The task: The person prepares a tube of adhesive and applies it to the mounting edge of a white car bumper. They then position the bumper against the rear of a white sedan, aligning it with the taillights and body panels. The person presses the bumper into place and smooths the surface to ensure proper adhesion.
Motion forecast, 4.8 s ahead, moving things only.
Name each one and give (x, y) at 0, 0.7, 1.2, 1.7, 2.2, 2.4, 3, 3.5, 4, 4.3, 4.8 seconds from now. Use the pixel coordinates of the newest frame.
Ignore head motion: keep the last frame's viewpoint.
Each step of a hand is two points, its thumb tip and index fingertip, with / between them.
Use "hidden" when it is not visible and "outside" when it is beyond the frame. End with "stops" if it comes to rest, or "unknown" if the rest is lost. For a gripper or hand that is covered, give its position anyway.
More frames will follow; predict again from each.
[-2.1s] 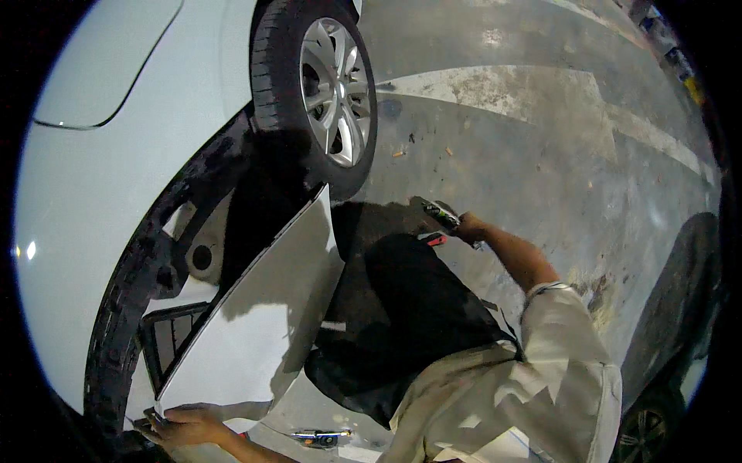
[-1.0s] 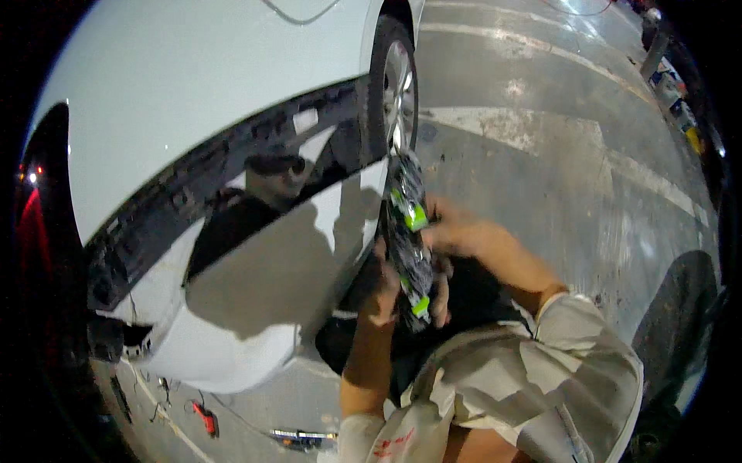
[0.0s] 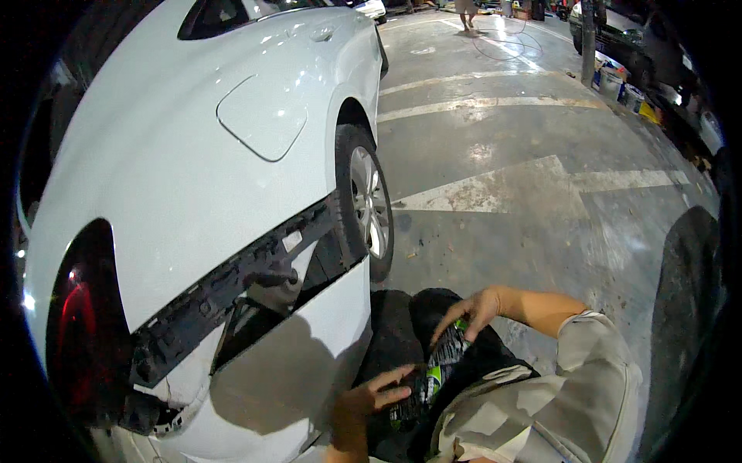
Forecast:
black and green adhesive tube: (434, 373) (369, 337) (362, 326) (358, 330) (337, 340) (343, 328) (358, 313) (371, 322) (372, 315) (359, 327) (260, 311)
left hand: (406, 389)/(409, 371) (384, 336)/(373, 327) (382, 317)/(371, 314) (370, 315)/(354, 314) (347, 323)/(329, 320) (354, 313)/(341, 310) (366, 296)/(351, 290) (382, 317)/(370, 289) (381, 308)/(369, 289) (356, 312)/(354, 282) (289, 288)/(283, 282)
right hand: (469, 340)/(432, 341) (397, 382)/(383, 365) (402, 374)/(393, 361) (395, 380)/(379, 351) (386, 372)/(355, 320) (390, 363)/(363, 312) (395, 359)/(373, 318) (409, 379)/(403, 366) (403, 372)/(397, 357) (395, 358)/(377, 355) (307, 286)/(277, 262)

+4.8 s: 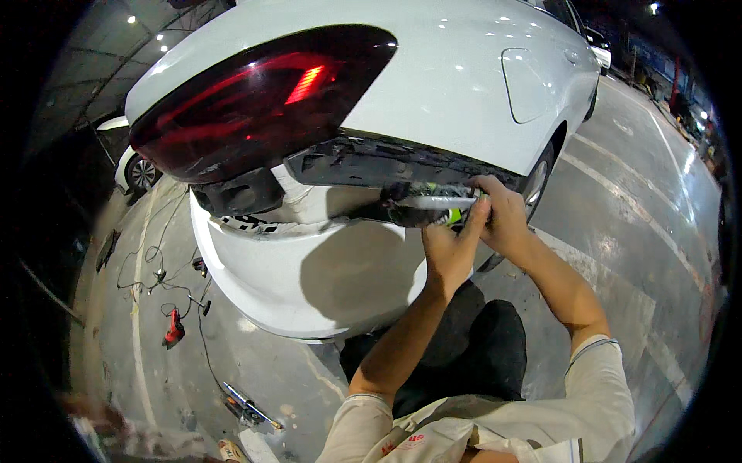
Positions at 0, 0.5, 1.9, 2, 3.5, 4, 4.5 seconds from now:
black and green adhesive tube: (434, 204) (405, 176) (394, 179) (395, 179) (433, 178) (438, 182) (442, 187)
left hand: (483, 206)/(475, 199) (428, 192)/(420, 183) (415, 191)/(412, 193) (416, 191)/(413, 194) (444, 194)/(436, 196) (450, 196)/(441, 195) (455, 200)/(447, 205)
right hand: (472, 218)/(477, 183) (450, 185)/(451, 157) (443, 192)/(441, 164) (441, 197)/(441, 164) (464, 204)/(470, 173) (466, 207)/(473, 178) (470, 215)/(478, 188)

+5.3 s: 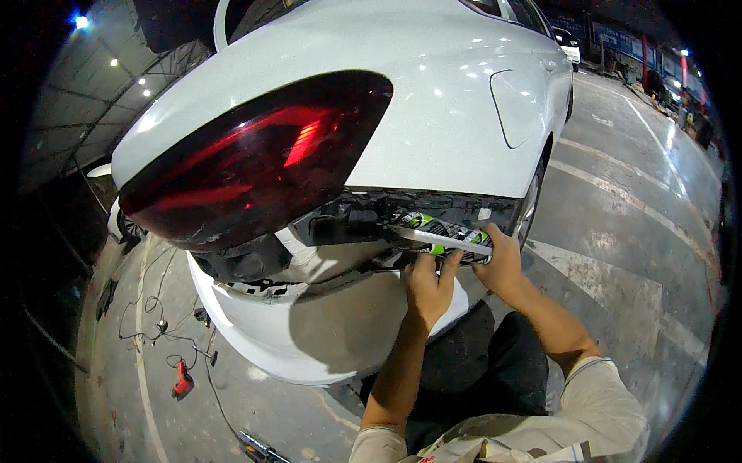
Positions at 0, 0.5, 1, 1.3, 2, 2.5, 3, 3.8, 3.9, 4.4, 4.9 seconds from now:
black and green adhesive tube: (444, 236) (445, 234) (436, 239) (437, 240) (448, 236) (453, 237) (460, 235) (466, 238) (466, 238) (475, 238) (478, 238)
left hand: (453, 255)/(445, 255) (469, 243)/(457, 240) (455, 247)/(445, 240) (453, 251)/(446, 240) (468, 243)/(461, 246) (471, 247)/(462, 239) (480, 240)/(474, 237) (487, 246)/(480, 239) (489, 242)/(482, 244) (495, 241)/(489, 240) (498, 243)/(489, 242)
right hand: (473, 259)/(479, 229) (471, 254)/(477, 228) (471, 248)/(473, 223) (470, 242)/(474, 220) (480, 246)/(485, 221) (487, 245)/(490, 225) (487, 243)/(495, 225) (491, 249)/(497, 230) (490, 250)/(494, 230) (498, 249)/(501, 231) (498, 250)/(502, 231)

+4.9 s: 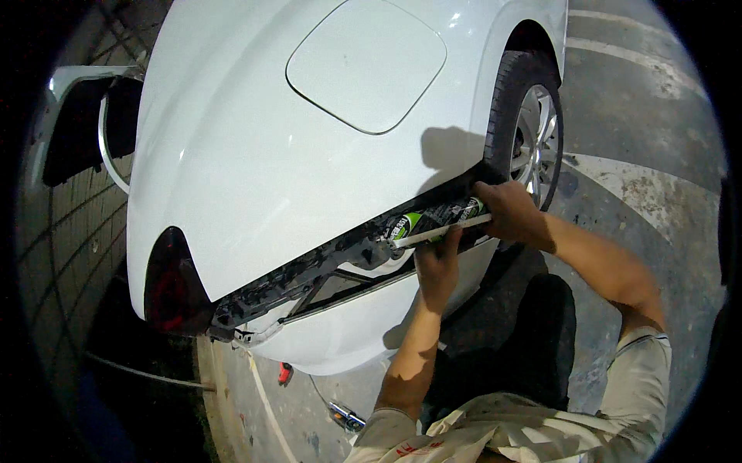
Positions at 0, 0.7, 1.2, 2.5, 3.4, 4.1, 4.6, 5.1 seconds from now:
black and green adhesive tube: (438, 221) (439, 229) (448, 220) (463, 210) (468, 215) (454, 243) (435, 262) (336, 316)
left hand: (457, 229)/(453, 224) (458, 236)/(452, 227) (467, 228)/(461, 223) (478, 220)/(470, 210) (487, 222)/(477, 220) (460, 253)/(453, 236) (453, 281)/(439, 245) (349, 324)/(331, 316)
right hand: (482, 220)/(480, 195) (482, 222)/(482, 196) (496, 217)/(493, 191) (501, 209)/(502, 189) (500, 227)/(500, 203) (493, 233)/(491, 215) (477, 272)/(472, 238) (376, 326)/(362, 291)

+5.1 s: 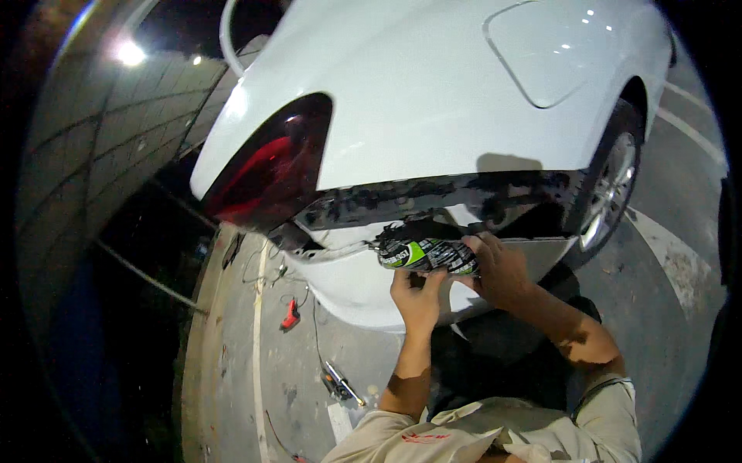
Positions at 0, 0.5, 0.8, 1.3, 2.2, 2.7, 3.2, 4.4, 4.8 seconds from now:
black and green adhesive tube: (429, 255) (367, 237) (369, 229) (376, 235) (425, 238) (466, 242) (568, 261) (629, 347) (614, 401)
left hand: (438, 267)/(423, 253) (372, 251)/(318, 252) (378, 241)/(324, 238) (388, 240)/(336, 224) (433, 248)/(391, 226) (470, 255)/(430, 232) (564, 275)/(564, 240) (470, 340)/(472, 329) (422, 321)/(414, 303)
right hand: (460, 278)/(468, 237) (403, 268)/(408, 220) (407, 265)/(414, 216) (403, 274)/(422, 240) (451, 271)/(465, 225) (489, 278)/(506, 248) (576, 294)/(600, 262) (615, 359)/(626, 363) (597, 412)/(605, 419)

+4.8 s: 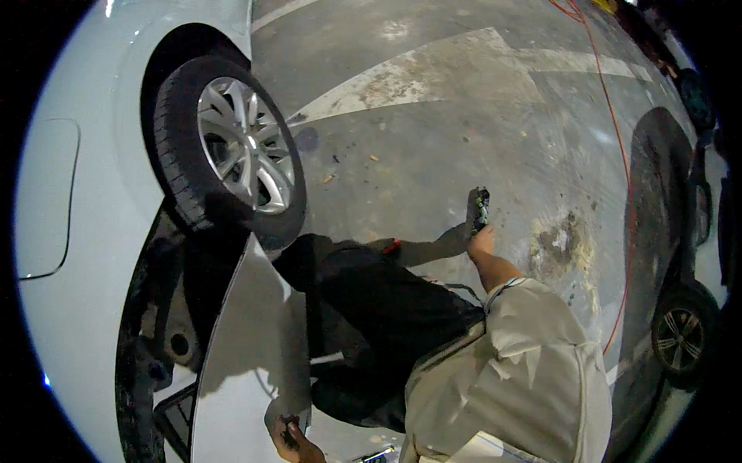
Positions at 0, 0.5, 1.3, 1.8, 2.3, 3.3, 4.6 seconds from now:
white car rear bumper: (255, 359) (256, 376) (235, 315) (252, 333) (219, 336) (216, 328) (214, 294)
left hand: (288, 421)/(269, 416) outside outside outside outside outside outside
right hand: (480, 234)/(493, 227) (266, 219)/(272, 211) (270, 180)/(269, 175) (269, 205)/(268, 189) (222, 176)/(223, 160) (224, 163)/(222, 164) (242, 95)/(230, 98)

